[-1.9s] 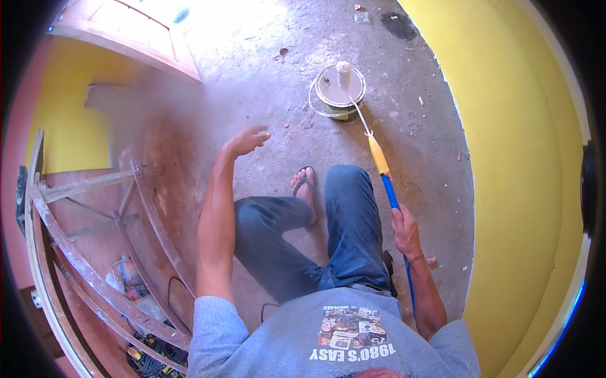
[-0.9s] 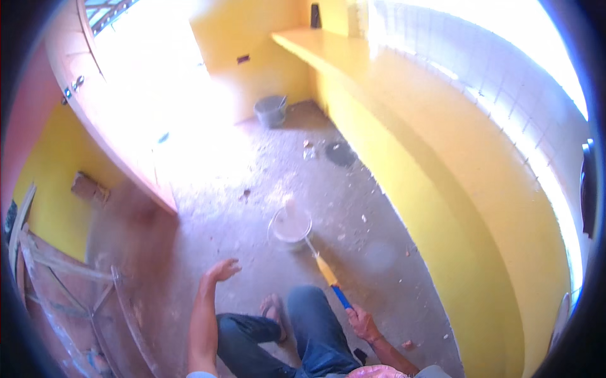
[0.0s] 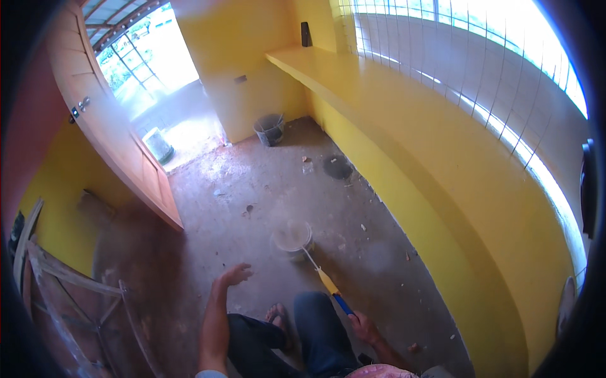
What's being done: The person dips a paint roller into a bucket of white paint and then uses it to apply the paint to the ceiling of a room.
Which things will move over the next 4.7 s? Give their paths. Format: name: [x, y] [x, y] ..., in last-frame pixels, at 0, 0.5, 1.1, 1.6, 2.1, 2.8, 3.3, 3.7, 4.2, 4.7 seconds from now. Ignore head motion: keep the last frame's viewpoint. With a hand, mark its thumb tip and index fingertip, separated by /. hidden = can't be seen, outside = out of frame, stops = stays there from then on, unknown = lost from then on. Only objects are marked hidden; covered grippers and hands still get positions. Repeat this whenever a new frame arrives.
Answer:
left hand: [253, 271]/[250, 265] [248, 272]/[245, 267] [243, 276]/[240, 269] [244, 275]/[243, 268] [247, 273]/[244, 267] [246, 276]/[242, 269] [241, 284]/[237, 279] [243, 284]/[239, 280] [276, 254]/[267, 254] [276, 252]/[276, 246]

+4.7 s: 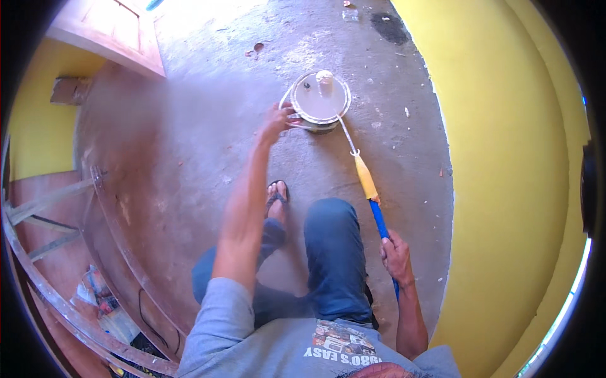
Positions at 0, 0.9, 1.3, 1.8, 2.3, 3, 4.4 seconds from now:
paint roller with blue extension pole: [374, 201] [376, 211] [381, 214] [373, 212] [347, 157] [330, 135] [314, 94]
can of white paint: [320, 101] [301, 117] [306, 117] [298, 108] stops
left hand: [287, 111]/[288, 102] [300, 156]/[293, 142] [309, 154]/[304, 146] [281, 159]/[279, 160] [159, 269]/[164, 266] [150, 277]/[160, 279] [143, 275]/[156, 284]
right hand: [385, 238]/[380, 233] [393, 245]/[388, 237] [396, 246]/[391, 239] [399, 260]/[394, 253] [370, 207]/[366, 215] [339, 157]/[348, 145] [332, 93]/[336, 106]

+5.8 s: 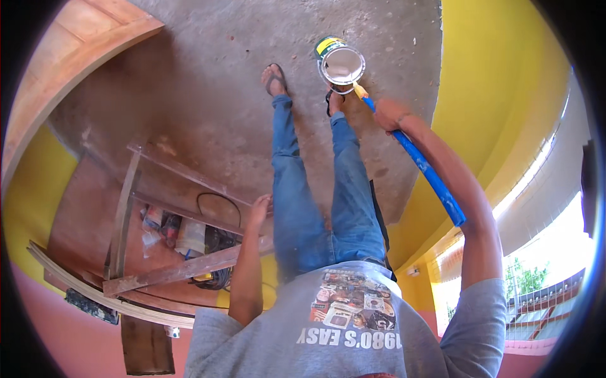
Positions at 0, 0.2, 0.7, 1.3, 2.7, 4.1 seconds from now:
paint roller with blue extension pole: [369, 102] [374, 103] [373, 105] [381, 101] [364, 94] [376, 120]
left hand: [267, 196]/[272, 194] [266, 198]/[270, 196] [265, 198]/[268, 196] [259, 201]/[261, 199] [266, 192]/[269, 190] [256, 179]/[257, 174]
right hand: [383, 113]/[385, 119] [389, 115]/[395, 124] [388, 118]/[392, 125] [400, 115]/[405, 123] [385, 102]/[387, 107] [385, 151]/[389, 139]

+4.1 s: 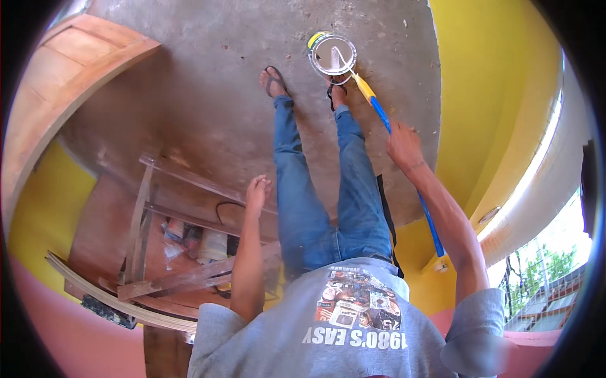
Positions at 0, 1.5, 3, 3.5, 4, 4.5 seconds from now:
paint roller with blue extension pole: [375, 102] [380, 205] outside outside outside outside
left hand: [262, 178]/[264, 174] [386, 220]/[383, 206] [299, 301]/[291, 294] [294, 299]/[286, 298] [301, 300]/[294, 302] [303, 309]/[297, 307]
right hand: [389, 133]/[392, 120] [379, 239]/[377, 231] [431, 330]/[433, 324] outside outside outside

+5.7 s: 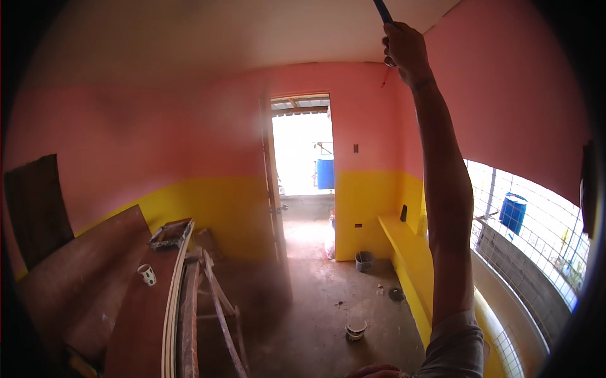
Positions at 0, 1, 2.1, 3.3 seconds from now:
paint roller with blue extension pole: [382, 9] [338, 4] outside [295, 10]
right hand: [385, 25]/[380, 29] [334, 24]/[336, 28] outside [296, 32]/[298, 36]

